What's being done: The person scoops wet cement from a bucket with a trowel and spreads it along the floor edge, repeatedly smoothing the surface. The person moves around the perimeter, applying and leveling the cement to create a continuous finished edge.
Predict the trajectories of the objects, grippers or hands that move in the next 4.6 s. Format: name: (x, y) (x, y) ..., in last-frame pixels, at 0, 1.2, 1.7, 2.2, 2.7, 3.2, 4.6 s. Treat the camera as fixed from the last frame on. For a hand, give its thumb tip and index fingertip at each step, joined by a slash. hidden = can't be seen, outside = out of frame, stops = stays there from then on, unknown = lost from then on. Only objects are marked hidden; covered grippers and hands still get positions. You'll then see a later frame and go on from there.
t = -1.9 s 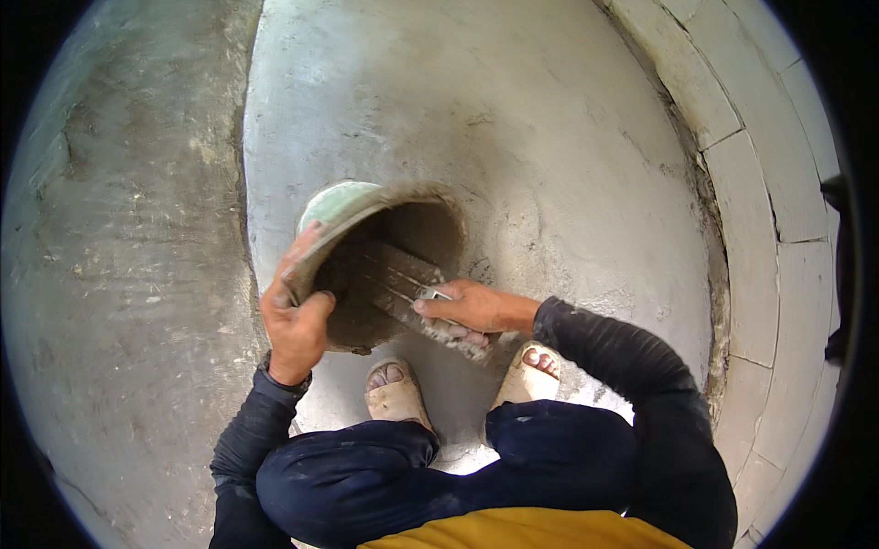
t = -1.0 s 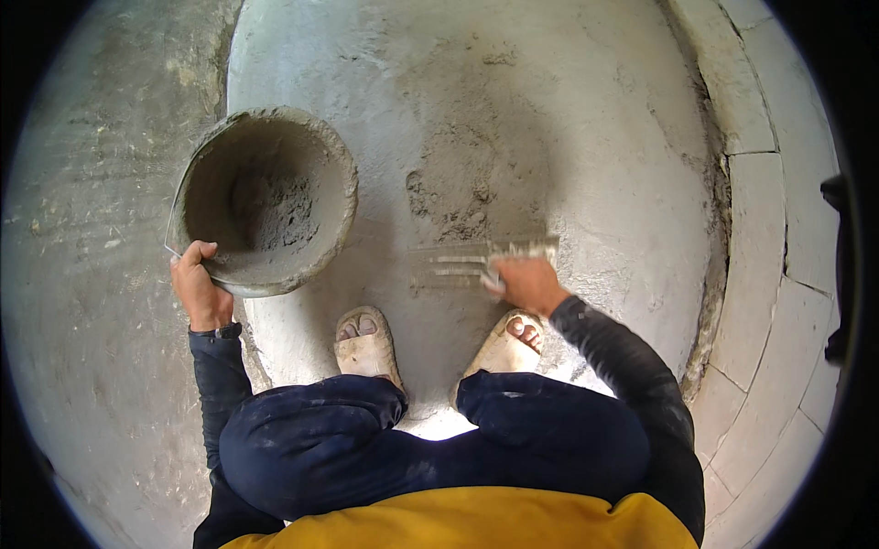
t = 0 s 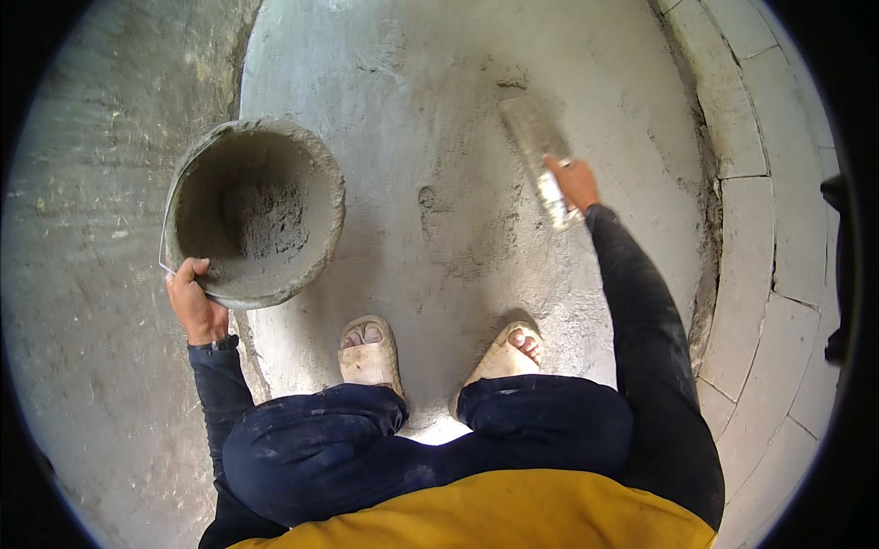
pale green cement bucket: (255, 213) (346, 221) (383, 198) (301, 184) (297, 185) (271, 174) (312, 178)
rectangular steel trowel: (541, 161) (436, 198) (404, 278) (578, 257) (552, 160) (463, 276) (349, 246)
left hand: (198, 261)/(195, 257) (302, 245)/(292, 185) (312, 234)/(311, 183) (230, 217)/(235, 209) (228, 221)/(229, 211) (219, 215)/(221, 206) (272, 236)/(265, 204)
right hand: (545, 158)/(554, 185) (439, 236)/(439, 218) (407, 282)/(412, 313) (567, 294)/(585, 282) (555, 168)/(574, 179) (464, 288)/(481, 276) (365, 226)/(374, 258)

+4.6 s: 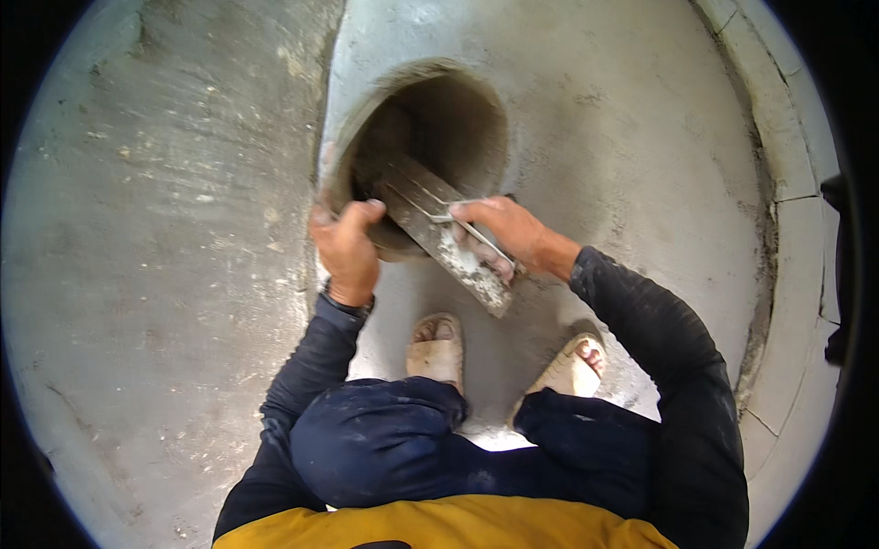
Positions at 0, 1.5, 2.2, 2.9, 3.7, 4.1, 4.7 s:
pale green cement bucket: (415, 155) (329, 199) (330, 205) (631, 156) hidden hidden hidden
rectangular steel trowel: (442, 228) (515, 255) (522, 239) (634, 226) hidden hidden (804, 406)
left hand: (368, 206)/(365, 174) (276, 242)/(273, 235) (276, 245)/(283, 230) (572, 157)/(588, 129) unknown
right hand: (461, 210)/(465, 243) (522, 267)/(540, 257) (529, 248)/(544, 263) (618, 267)/(619, 236) unknown

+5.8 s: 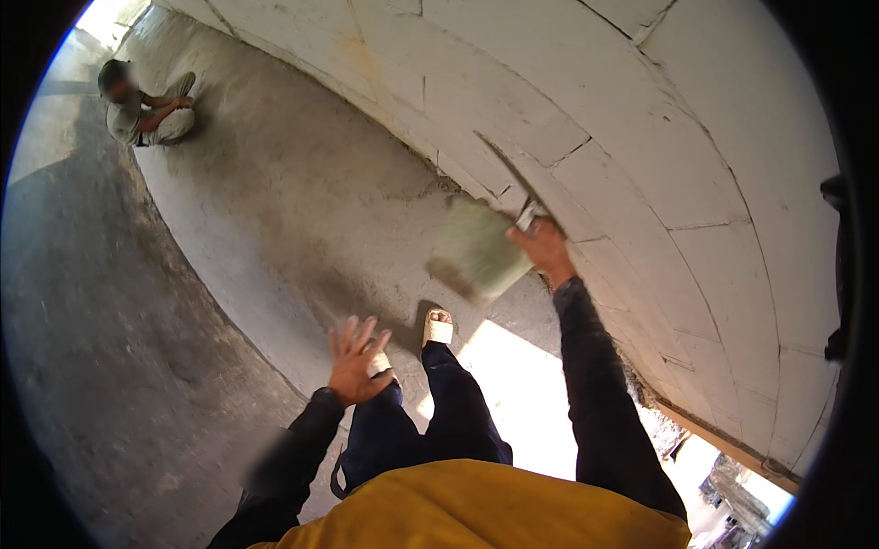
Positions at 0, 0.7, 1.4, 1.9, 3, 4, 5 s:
pale green cement bucket: (478, 251) (508, 233) (383, 236) (385, 150) (227, 305) (225, 193) (220, 223)
rectangular steel trowel: (522, 192) (556, 209) (491, 258) (433, 174) (535, 311) (443, 344) (478, 293)
left hand: (389, 375)/(385, 335) (354, 348)/(340, 320) (351, 254)/(357, 216) (342, 209)/(377, 140) (231, 327)/(222, 321) (223, 233)/(229, 233) (361, 410)/(368, 408)
right hand: (513, 230)/(531, 222) (539, 238)/(555, 223) (479, 298)/(493, 278) (409, 209)/(418, 188) (534, 309)/(542, 312) (440, 344)/(456, 353) (475, 297)/(492, 303)

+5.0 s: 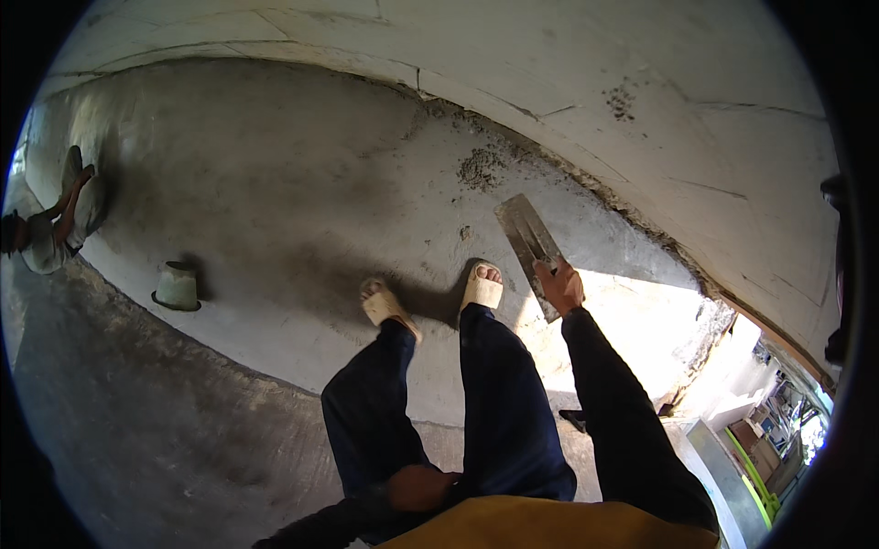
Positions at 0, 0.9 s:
rectangular steel trowel: (536, 254) (465, 140)
left hand: (457, 494)/(460, 475) (408, 310)/(411, 277)
right hand: (536, 265)/(556, 259) (471, 143)/(488, 130)

